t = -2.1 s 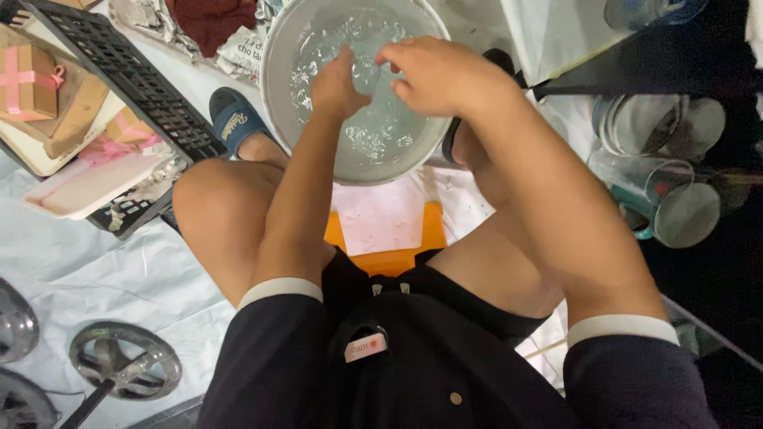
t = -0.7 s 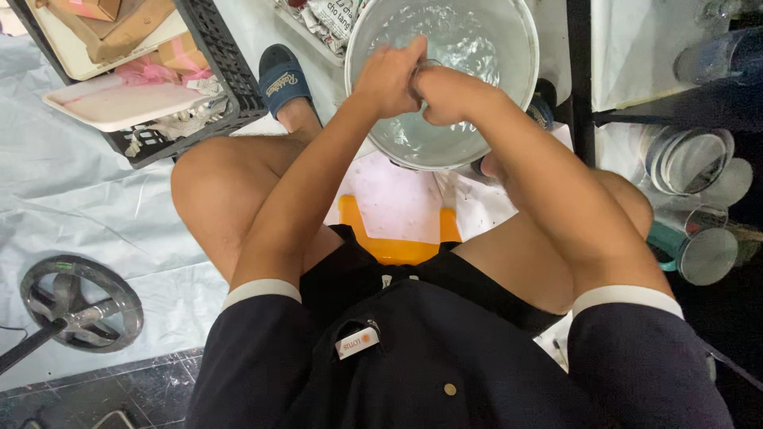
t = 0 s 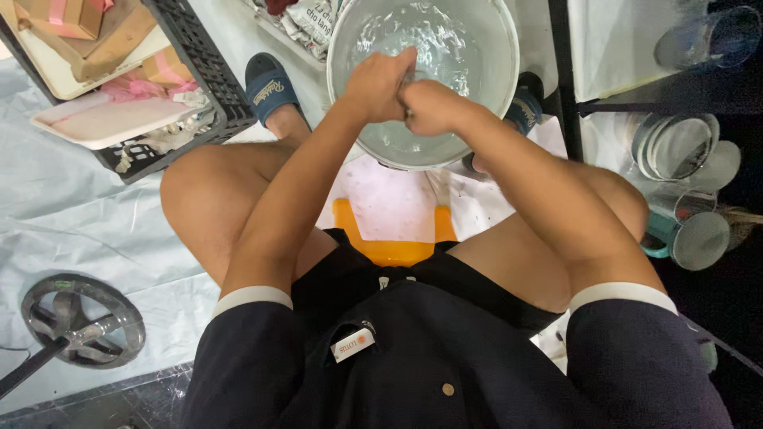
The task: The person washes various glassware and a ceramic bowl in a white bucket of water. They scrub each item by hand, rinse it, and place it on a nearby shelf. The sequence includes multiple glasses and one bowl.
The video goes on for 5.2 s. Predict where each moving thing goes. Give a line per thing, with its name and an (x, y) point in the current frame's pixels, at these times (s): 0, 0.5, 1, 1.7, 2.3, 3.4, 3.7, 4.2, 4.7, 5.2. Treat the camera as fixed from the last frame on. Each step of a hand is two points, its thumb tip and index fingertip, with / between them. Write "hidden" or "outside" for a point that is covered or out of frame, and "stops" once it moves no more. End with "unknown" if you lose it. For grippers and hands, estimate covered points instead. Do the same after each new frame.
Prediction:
clear drinking glass: (405, 93) (414, 76) (403, 84) (404, 81) (406, 78) outside outside outside outside outside
left hand: (401, 106)/(410, 68) (411, 86)/(416, 41) (398, 112)/(389, 72) (406, 135)/(384, 104) (430, 101)/(405, 60) (527, 92)/(577, 29) (512, 95)/(555, 43) (510, 97)/(554, 43) (516, 103)/(558, 54) (505, 123)/(539, 84)
right hand: (416, 117)/(405, 110) (423, 99)/(407, 79) (463, 101)/(451, 73) (474, 100)/(461, 69) (468, 50)/(470, 18) outside outside outside outside outside

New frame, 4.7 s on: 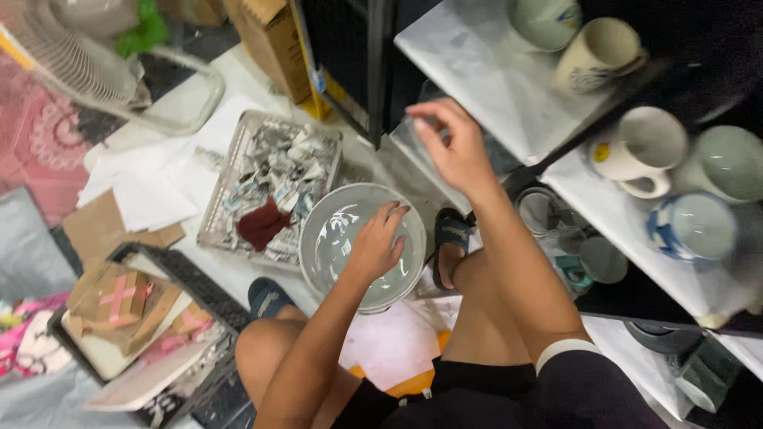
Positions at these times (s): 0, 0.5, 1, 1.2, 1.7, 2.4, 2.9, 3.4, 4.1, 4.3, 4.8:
small white patterned ceramic bowl: (544, 21) (517, 22) (343, 187) (316, 213) (324, 252) (349, 289) (349, 266) (333, 242) (337, 246) (338, 242) (329, 218)
left hand: (402, 240)/(405, 208) (403, 253)/(407, 225) (302, 200)/(338, 185) (305, 207)/(306, 196) (310, 256)/(310, 241) (334, 283)/(339, 275) (339, 263)/(337, 257) (320, 238)/(317, 229) (323, 244)/(319, 235) (318, 252)/(319, 228) (325, 253)/(314, 221)
right hand: (417, 125)/(415, 115) (467, 62)/(478, 47) (378, 225)/(368, 221) (348, 244)/(341, 240) (335, 233)/(328, 224) (349, 233)/(344, 221) (356, 231)/(352, 220) (350, 244)/(349, 244) (342, 236)/(354, 247) (349, 234)/(346, 237) (354, 220)/(338, 203)

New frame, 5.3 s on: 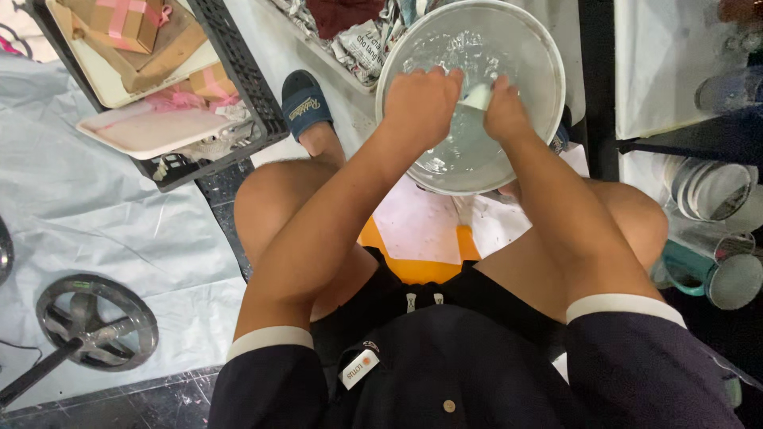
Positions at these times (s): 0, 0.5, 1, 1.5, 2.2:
small white patterned ceramic bowl: (476, 99) (451, 142) (467, 114) (466, 116) (461, 113)
right hand: (492, 108)/(497, 86) (471, 147)/(463, 142) (486, 125)/(474, 115) (482, 111)/(478, 122) (482, 112)/(473, 103)

